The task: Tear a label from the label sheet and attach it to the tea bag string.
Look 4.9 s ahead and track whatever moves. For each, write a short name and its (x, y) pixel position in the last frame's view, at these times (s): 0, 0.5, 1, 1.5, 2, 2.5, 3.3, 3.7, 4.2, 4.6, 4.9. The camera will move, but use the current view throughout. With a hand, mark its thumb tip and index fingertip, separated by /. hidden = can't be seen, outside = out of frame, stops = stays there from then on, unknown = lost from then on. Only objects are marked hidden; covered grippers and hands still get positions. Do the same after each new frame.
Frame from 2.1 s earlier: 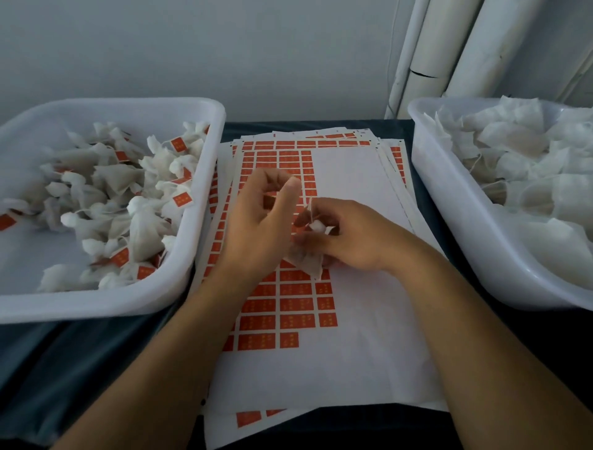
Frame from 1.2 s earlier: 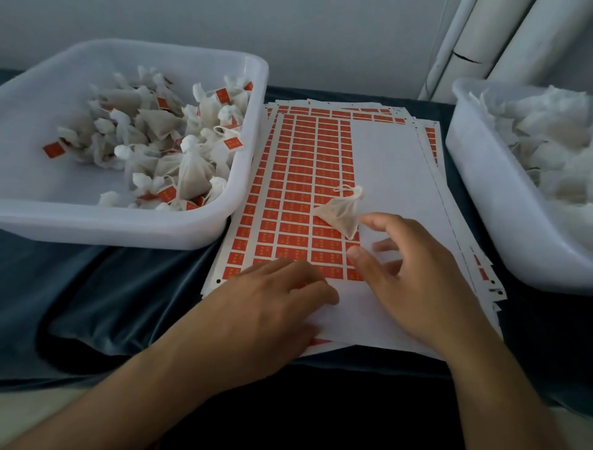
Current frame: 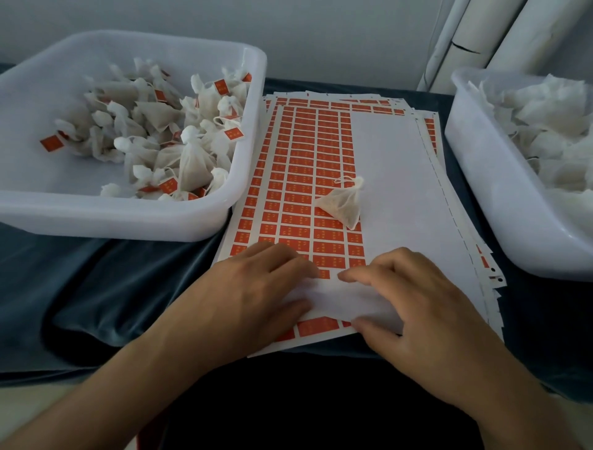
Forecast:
sheet of red labels: (354, 213) (352, 210) (355, 201) (357, 207) (354, 211) (352, 212) (351, 214) (351, 215) (355, 218) (351, 228) (351, 228)
small red label: (322, 274) (322, 274) (322, 274) (322, 274) (309, 266) (299, 264) (296, 267) (284, 255) (294, 255) (310, 234) (362, 178)
left hand: (313, 305)/(319, 274) (307, 281)/(310, 264) (292, 241)/(296, 235) (347, 269)/(338, 233) (335, 265)/(332, 261) (340, 264)/(332, 264) (334, 266)/(327, 266) (318, 252)/(313, 264) (291, 229)/(293, 241) (304, 209)/(303, 225) (355, 165)/(348, 176)
right hand: (348, 331)/(343, 281) (368, 326)/(356, 266) (346, 314)/(318, 296) (354, 252)/(335, 256) (356, 251)/(355, 254) (355, 253)/(346, 261) (362, 260)/(342, 275) (365, 265)/(336, 279) (346, 272)/(333, 293) unknown

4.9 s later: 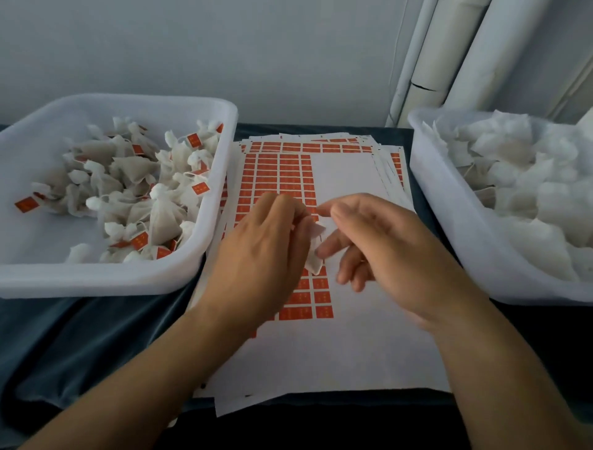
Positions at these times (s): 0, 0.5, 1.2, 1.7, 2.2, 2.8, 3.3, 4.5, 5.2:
white tea bag with string (first): (314, 257) (314, 257) (312, 244) (312, 244) (312, 242) (315, 245) (317, 242) (316, 206) (303, 208)
small red label: (315, 229) (330, 168) (338, 175) (333, 183) (323, 190) (317, 196) (317, 193) (322, 188) (329, 191)
left hand: (310, 216)/(306, 225) (327, 166)/(322, 172) (316, 201)/(322, 219) (319, 206)/(325, 196) (323, 207)/(326, 183) (322, 202)/(329, 185) (322, 195)/(315, 160) (335, 195)/(317, 160) (324, 191)/(320, 186)
right hand: (333, 200)/(317, 212) (336, 155)/(326, 168) (352, 170)/(346, 175) (343, 177)/(342, 167) (330, 186)/(336, 173) (324, 192)/(333, 177) (325, 189)/(322, 186) (329, 186)/(328, 189) (332, 184)/(333, 180)

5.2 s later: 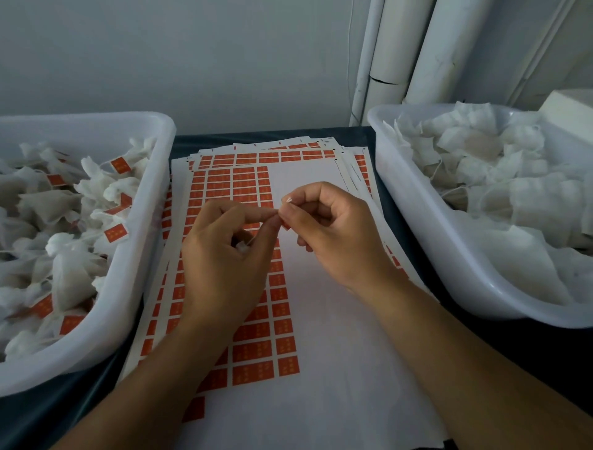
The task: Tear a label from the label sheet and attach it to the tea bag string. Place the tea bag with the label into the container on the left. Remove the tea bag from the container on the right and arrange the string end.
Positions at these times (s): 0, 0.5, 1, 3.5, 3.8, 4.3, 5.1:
white tea bag with string (first): (243, 247) (247, 249) (283, 271) hidden hidden hidden hidden
small red label: (280, 216) (284, 218) (302, 213) hidden hidden hidden hidden
left hand: (275, 216)/(271, 209) (274, 217)/(273, 220) (283, 225)/(270, 205) (271, 234)/(268, 214) stops
right hand: (284, 207)/(285, 201) (289, 208)/(289, 192) (294, 196)/(295, 204) (237, 65)/(243, 75) (409, 98)/(401, 89) (399, 114)/(413, 138) (417, 45)/(405, 54)

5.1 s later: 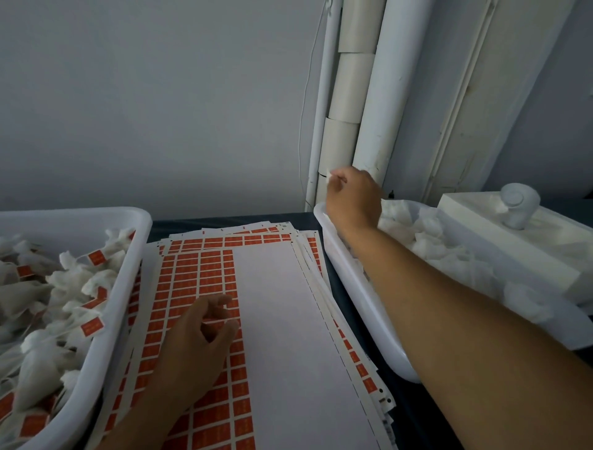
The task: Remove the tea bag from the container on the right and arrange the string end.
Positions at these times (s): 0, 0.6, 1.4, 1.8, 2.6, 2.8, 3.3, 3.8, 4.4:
white tea bag with string (second): hidden (205, 302) (213, 314) (227, 321) (242, 320) (221, 319) (221, 342) (200, 291) (211, 307)
left hand: (234, 315)/(231, 296) (182, 279)/(190, 276) (222, 291)/(220, 291) (255, 322)/(241, 309) (215, 297)/(248, 311) (215, 301)/(243, 307) (226, 317)/(251, 326) (206, 287)/(218, 296) (242, 319)/(228, 331)
right hand: (340, 173)/(333, 176) (198, 273)/(193, 258) (242, 271)/(235, 300) (269, 253)/(270, 272) (247, 261)/(236, 288) (222, 294)/(212, 321) (207, 314)/(208, 342) (233, 282)/(230, 311) (238, 283)/(228, 308)

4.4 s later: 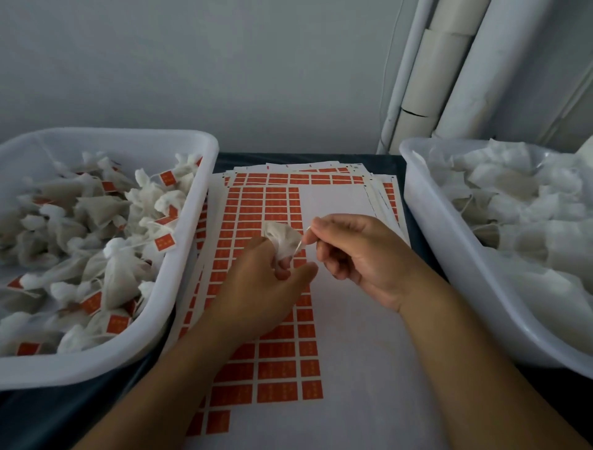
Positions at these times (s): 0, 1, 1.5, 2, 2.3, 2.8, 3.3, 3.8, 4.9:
white tea bag with string (second): (281, 240) (315, 272) (299, 280) (293, 271) (302, 265) (315, 254) (306, 249) (315, 264) (317, 256)
left hand: (312, 259)/(295, 269) (294, 246)/(322, 282) (288, 238)/(309, 252) (276, 239)/(296, 255) (273, 226)/(299, 257) (308, 243)/(323, 261) (298, 224)/(303, 234) (300, 229)/(298, 237) (305, 236)/(306, 217)
right hand: (313, 218)/(301, 243) (300, 240)/(293, 230) (301, 254)/(296, 250) (287, 272)/(280, 250) (289, 265)/(287, 248) (304, 231)/(302, 237) (306, 220)/(298, 235) (312, 224)/(295, 231) (313, 218)/(296, 229)

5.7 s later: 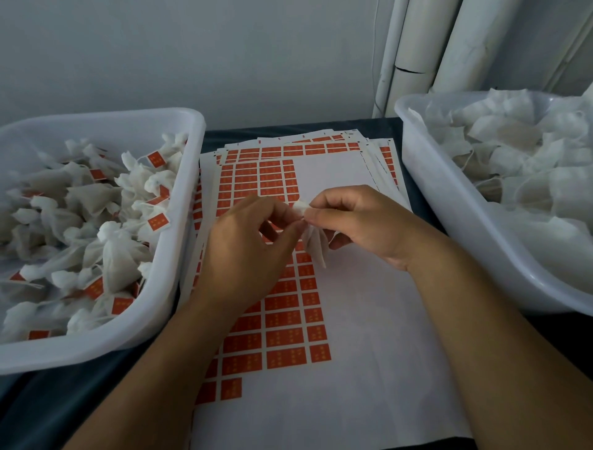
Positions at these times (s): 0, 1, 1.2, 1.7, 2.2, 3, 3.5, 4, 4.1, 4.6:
white tea bag with string (second): (314, 238) (311, 228) (316, 226) (315, 221) (301, 226) (299, 228) (296, 238) (299, 234) (299, 235) (307, 241)
left hand: (305, 220)/(300, 221) (283, 218)/(301, 227) (291, 220)/(308, 234) (275, 182)/(298, 214) (282, 195)/(302, 214) (261, 179)/(278, 203) (264, 183)/(284, 213) (274, 189)/(293, 220) (277, 191)/(292, 222) (263, 205)/(277, 221)
right hand: (304, 209)/(302, 226) (300, 203)/(289, 187) (302, 196)/(291, 186) (304, 190)/(296, 183) (294, 215)/(288, 174) (290, 219)/(282, 181) (284, 214)/(294, 209) (289, 219)/(289, 205) (289, 220)/(289, 212) (287, 239)/(294, 220)

